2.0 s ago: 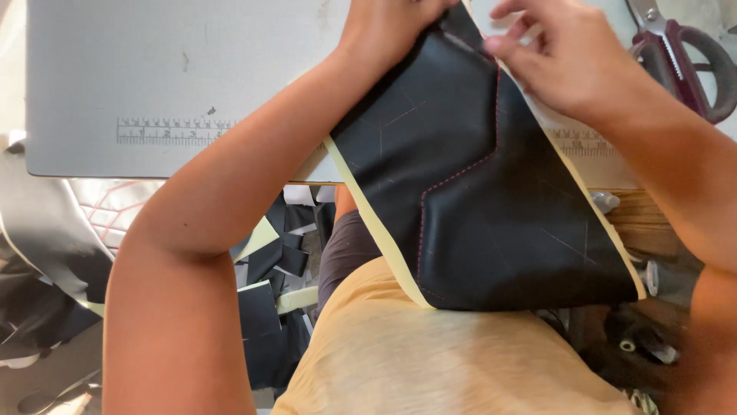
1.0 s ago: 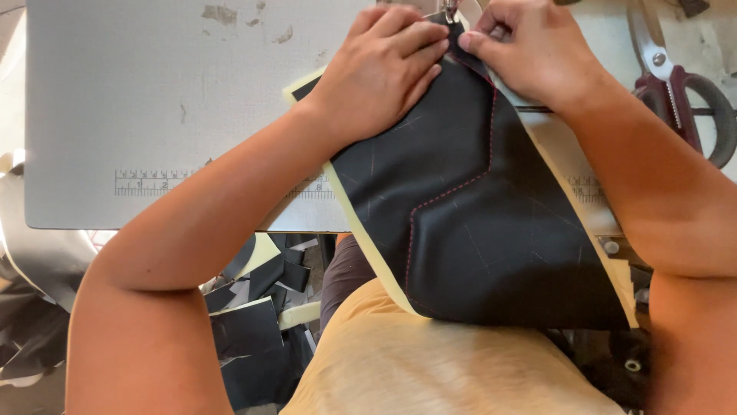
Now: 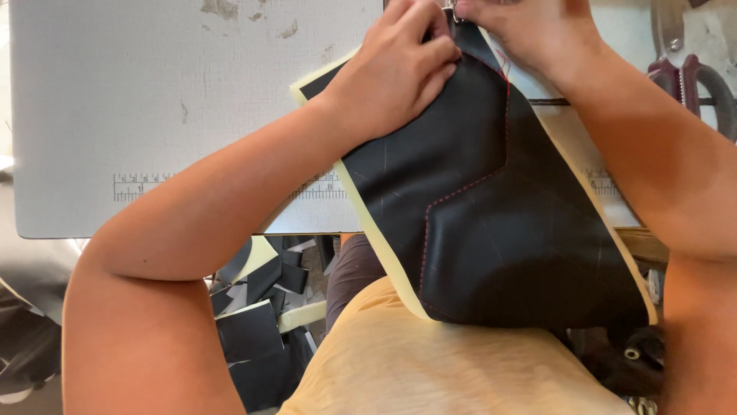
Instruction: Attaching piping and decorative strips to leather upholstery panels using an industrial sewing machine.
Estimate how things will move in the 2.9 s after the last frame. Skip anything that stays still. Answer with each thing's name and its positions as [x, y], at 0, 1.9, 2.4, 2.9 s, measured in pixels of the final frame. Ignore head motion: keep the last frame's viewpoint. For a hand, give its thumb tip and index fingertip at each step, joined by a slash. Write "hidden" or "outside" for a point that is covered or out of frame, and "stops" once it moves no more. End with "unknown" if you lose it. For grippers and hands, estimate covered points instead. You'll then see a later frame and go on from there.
left hand: [455, 57]/[449, 53] [464, 40]/[442, 51] outside/[376, 6] [470, 115]/[470, 39]

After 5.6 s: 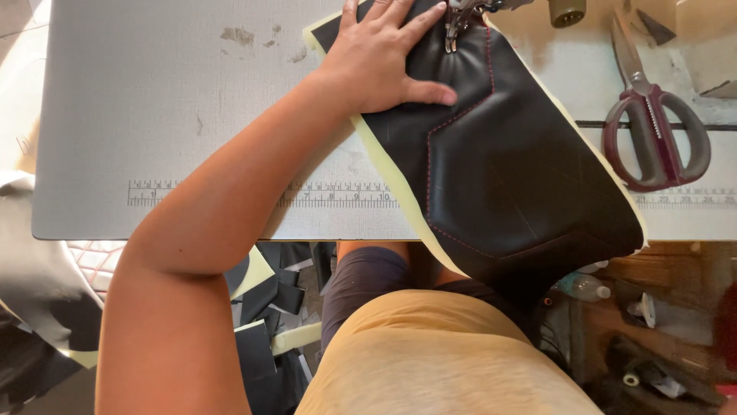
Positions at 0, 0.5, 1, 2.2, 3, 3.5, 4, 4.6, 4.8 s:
black leather panel with foam backing and red stitching: [501, 144] [547, 119] [555, 82] [551, 72] [538, 62] [526, 47] [529, 46] [558, 38] [560, 38]
left hand: [457, 88]/[441, 1] [416, 46]/[366, 49] [431, 108]/[453, 60] [440, 157]/[469, 98] [433, 111]/[459, 76] [432, 83]/[458, 57] [421, 88]/[464, 56] [412, 77]/[459, 57] [419, 69]/[457, 56]

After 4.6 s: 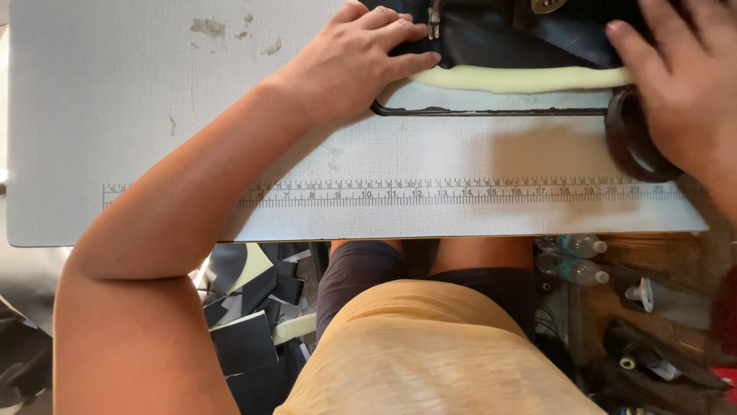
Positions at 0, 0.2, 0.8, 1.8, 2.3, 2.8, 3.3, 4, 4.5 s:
black leather panel with foam backing and red stitching: [541, 35] [544, 35] [550, 133] [556, 135] [568, 132] [568, 132] [572, 122] [555, 140] [492, 178]
left hand: [388, 79]/[437, 58] [395, 72]/[434, 56] [416, 105]/[449, 71] [433, 136]/[462, 99] [434, 180]/[469, 123] [442, 197]/[480, 122] [451, 174]/[472, 83] [450, 121]/[447, 52] [420, 157]/[438, 104]
right hand: [630, 42]/[620, 23] [648, 69]/[652, 40] [562, 242]/[520, 188] [633, 108]/[663, 99] [633, 108]/[669, 99] [634, 91]/[672, 67] [617, 56]/[636, 29] [611, 73]/[657, 91] [646, 108]/[653, 105]

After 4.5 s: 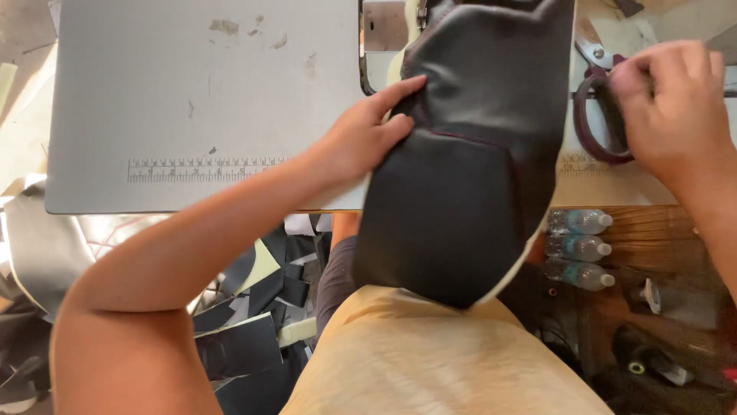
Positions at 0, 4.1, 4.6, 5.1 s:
black leather panel with foam backing and red stitching: [472, 144] [398, 136] [397, 135] [391, 143]
left hand: [406, 124]/[423, 80] [420, 130]/[419, 51] [420, 127]/[422, 51] [344, 155]/[334, 72]

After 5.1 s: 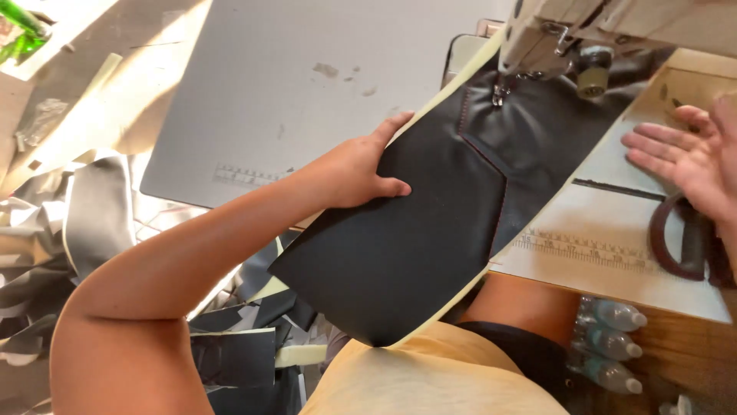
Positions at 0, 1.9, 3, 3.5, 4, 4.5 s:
black leather panel with foam backing and red stitching: [449, 184] [466, 103] [458, 90] [460, 92] [436, 126] [409, 163]

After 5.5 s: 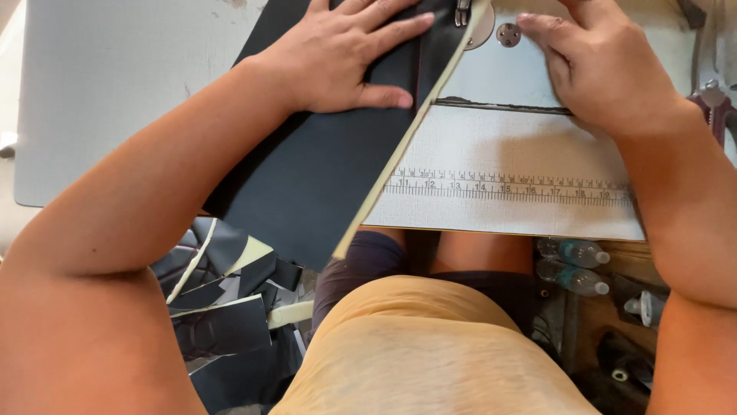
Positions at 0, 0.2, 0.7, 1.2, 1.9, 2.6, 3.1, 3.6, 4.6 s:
black leather panel with foam backing and red stitching: [346, 104] [354, 93] [385, 94] [426, 114] [435, 116] [443, 72] [435, 76] [439, 80] [440, 79]
left hand: [410, 104]/[429, 16] [416, 87]/[429, 3] [367, 46]/outside [451, 103]/[459, 44] [460, 165]/[441, 38] [451, 105]/outside [380, 177]/[379, 161] [407, 206]/[401, 213] [443, 134]/[460, 66]
right hand: [548, 36]/[524, 18] [540, 32]/[527, 13] [512, 93]/[505, 81] [505, 137]/[485, 93] [508, 129]/[489, 82] [509, 113]/[553, 97] [515, 130]/[558, 124] [528, 135]/[561, 126] [526, 120]/[560, 116]

